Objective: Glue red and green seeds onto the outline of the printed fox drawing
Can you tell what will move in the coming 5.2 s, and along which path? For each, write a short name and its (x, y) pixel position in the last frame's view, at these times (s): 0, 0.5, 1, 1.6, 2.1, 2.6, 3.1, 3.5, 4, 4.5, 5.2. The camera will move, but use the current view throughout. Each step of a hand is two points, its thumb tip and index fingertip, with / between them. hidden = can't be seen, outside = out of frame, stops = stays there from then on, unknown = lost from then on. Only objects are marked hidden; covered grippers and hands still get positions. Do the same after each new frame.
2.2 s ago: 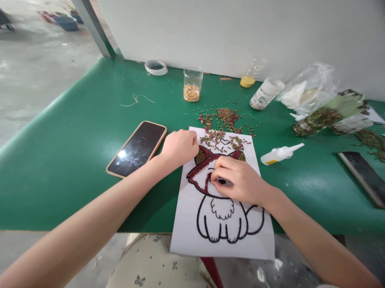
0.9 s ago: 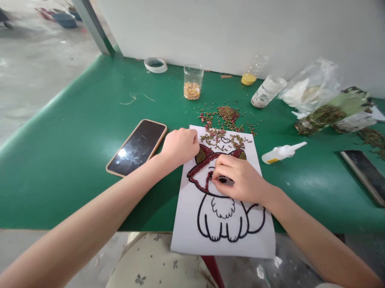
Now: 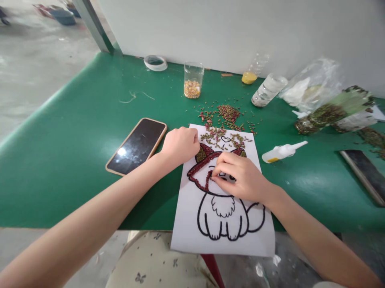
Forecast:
pile of red and green seeds: (227, 114) (227, 114) (227, 114) (227, 114) (222, 113) (217, 115) (218, 122) (216, 121) (216, 121) (217, 125) (217, 125)
right hand: (216, 175)/(215, 179) (234, 153)/(221, 151) (238, 147)/(237, 123) (241, 136)/(234, 123) (229, 111)/(234, 102) (224, 115)/(212, 112) (231, 116)/(219, 118) (227, 118)/(216, 123) (220, 114)/(216, 120) (219, 116)/(218, 120) (217, 117)/(214, 119)

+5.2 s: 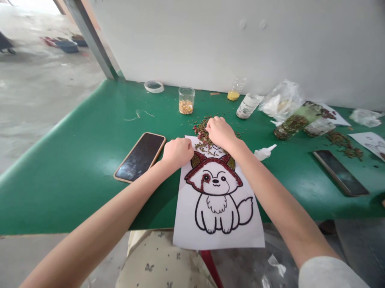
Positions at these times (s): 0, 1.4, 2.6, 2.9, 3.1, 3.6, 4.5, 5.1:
small red seed: (207, 129) (212, 183) (208, 181) (206, 182) (206, 182) hidden hidden hidden
right hand: (208, 129)/(206, 131) (215, 184)/(215, 189) (212, 181)/(211, 186) (210, 182)/(210, 187) (210, 182)/(210, 187) (217, 163)/(217, 168) (213, 126)/(212, 127) (213, 128)/(212, 122)

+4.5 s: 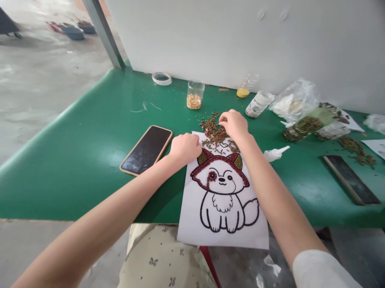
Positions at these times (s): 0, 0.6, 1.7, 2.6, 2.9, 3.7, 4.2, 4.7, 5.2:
right hand: (221, 123)/(220, 123) (222, 125)/(220, 119) (221, 182)/(221, 187) (218, 180)/(217, 186) (216, 180)/(216, 185) (225, 167)/(224, 171) (223, 119)/(221, 121) (215, 120)/(213, 123) (214, 121)/(214, 124)

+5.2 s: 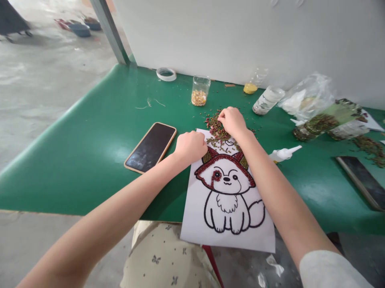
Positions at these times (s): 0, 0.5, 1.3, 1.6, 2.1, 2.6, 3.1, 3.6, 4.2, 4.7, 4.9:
small red seed: (218, 118) (205, 146) (229, 182) (227, 185) (222, 185) (219, 183) (217, 182) (216, 180) (217, 177) (214, 180) (214, 180)
right hand: (220, 118)/(219, 121) (207, 144)/(208, 149) (233, 183)/(231, 186) (233, 186)/(230, 189) (227, 185)/(226, 189) (223, 183)/(223, 187) (222, 182)/(221, 186) (222, 181)/(221, 185) (222, 177)/(220, 179) (219, 179)/(217, 183) (219, 178)/(216, 183)

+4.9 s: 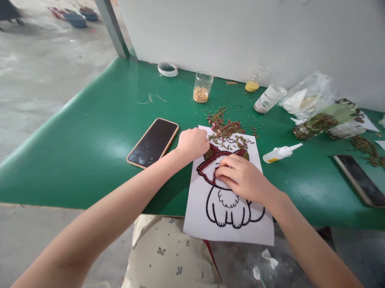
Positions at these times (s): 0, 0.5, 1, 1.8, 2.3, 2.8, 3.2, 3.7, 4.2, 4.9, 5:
right hand: (220, 174)/(217, 179) (221, 175)/(220, 179) (224, 172)/(223, 176) (230, 130)/(225, 132) (238, 128)/(231, 128) (237, 133)/(223, 128) (233, 134)/(218, 127) (228, 134)/(218, 127) (224, 135)/(218, 129) (224, 135)/(221, 130) (225, 134)/(222, 131)

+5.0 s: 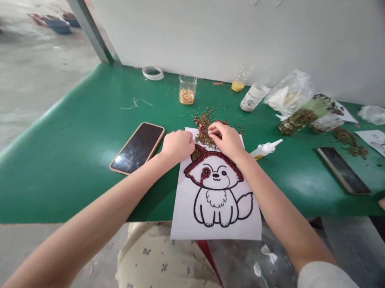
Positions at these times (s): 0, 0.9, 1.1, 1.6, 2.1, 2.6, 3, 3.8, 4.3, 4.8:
small red seed: (208, 133) (208, 133) (209, 133) (212, 157) (220, 175) (216, 176) (211, 179) (214, 177) (210, 179) (208, 179)
right hand: (212, 135)/(208, 132) (213, 135)/(207, 134) (214, 134)/(208, 133) (218, 158)/(216, 159) (226, 178)/(221, 179) (222, 177)/(217, 180) (217, 181)/(213, 181) (220, 180)/(214, 175) (215, 180)/(214, 179) (217, 177)/(215, 184)

